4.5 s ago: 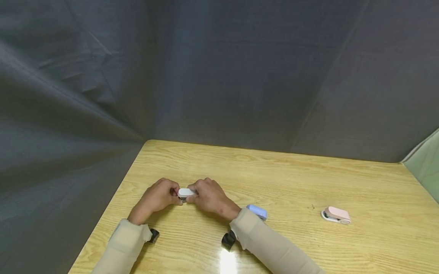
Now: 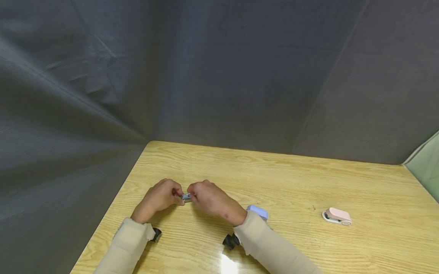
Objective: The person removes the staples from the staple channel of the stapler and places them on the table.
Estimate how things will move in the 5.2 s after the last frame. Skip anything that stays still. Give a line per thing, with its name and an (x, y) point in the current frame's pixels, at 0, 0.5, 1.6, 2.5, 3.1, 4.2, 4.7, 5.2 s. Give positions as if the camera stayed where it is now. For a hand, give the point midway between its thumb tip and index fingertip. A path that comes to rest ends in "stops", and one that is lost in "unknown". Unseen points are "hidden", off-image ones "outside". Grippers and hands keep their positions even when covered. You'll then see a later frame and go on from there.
right hand: (197, 199) (196, 201) (194, 201) (192, 197) (194, 197) (194, 195) (193, 200) (201, 209)

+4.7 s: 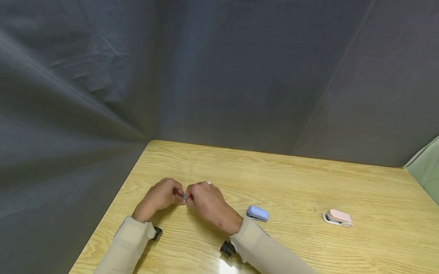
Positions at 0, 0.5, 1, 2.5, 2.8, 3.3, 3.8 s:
white and gray stapler: (185, 198) (195, 192) stops
right hand: (194, 200) (201, 209) (204, 212) (208, 216) (211, 214) (213, 209) (226, 208)

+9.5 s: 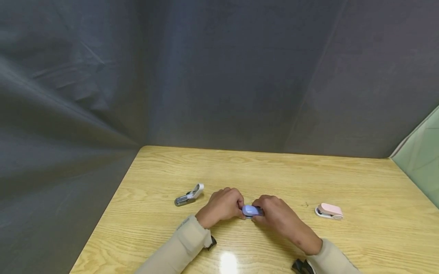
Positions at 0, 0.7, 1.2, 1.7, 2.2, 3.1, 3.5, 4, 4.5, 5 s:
blue stapler: (252, 212) (251, 211) (251, 210) (255, 210) (256, 210) (260, 210) (261, 210) (259, 211) (254, 212) (252, 213)
right hand: (258, 215) (257, 216) (257, 215) (259, 212) (263, 211) (266, 209) (270, 209) (267, 196) (259, 204) (257, 207)

